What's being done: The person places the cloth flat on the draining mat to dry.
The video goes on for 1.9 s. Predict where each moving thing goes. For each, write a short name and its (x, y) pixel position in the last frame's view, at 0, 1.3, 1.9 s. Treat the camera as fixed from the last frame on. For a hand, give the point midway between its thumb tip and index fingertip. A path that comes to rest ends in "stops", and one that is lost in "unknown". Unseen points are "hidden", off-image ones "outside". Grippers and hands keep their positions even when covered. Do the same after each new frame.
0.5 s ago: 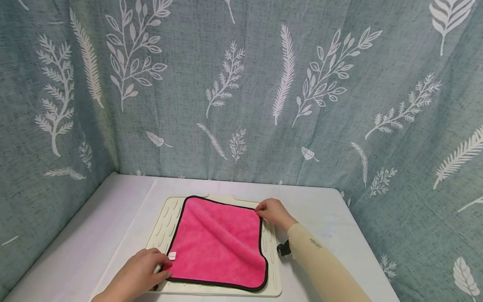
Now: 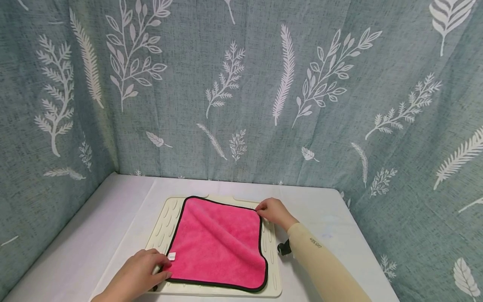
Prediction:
right hand: (250, 211) (252, 200) (251, 200)

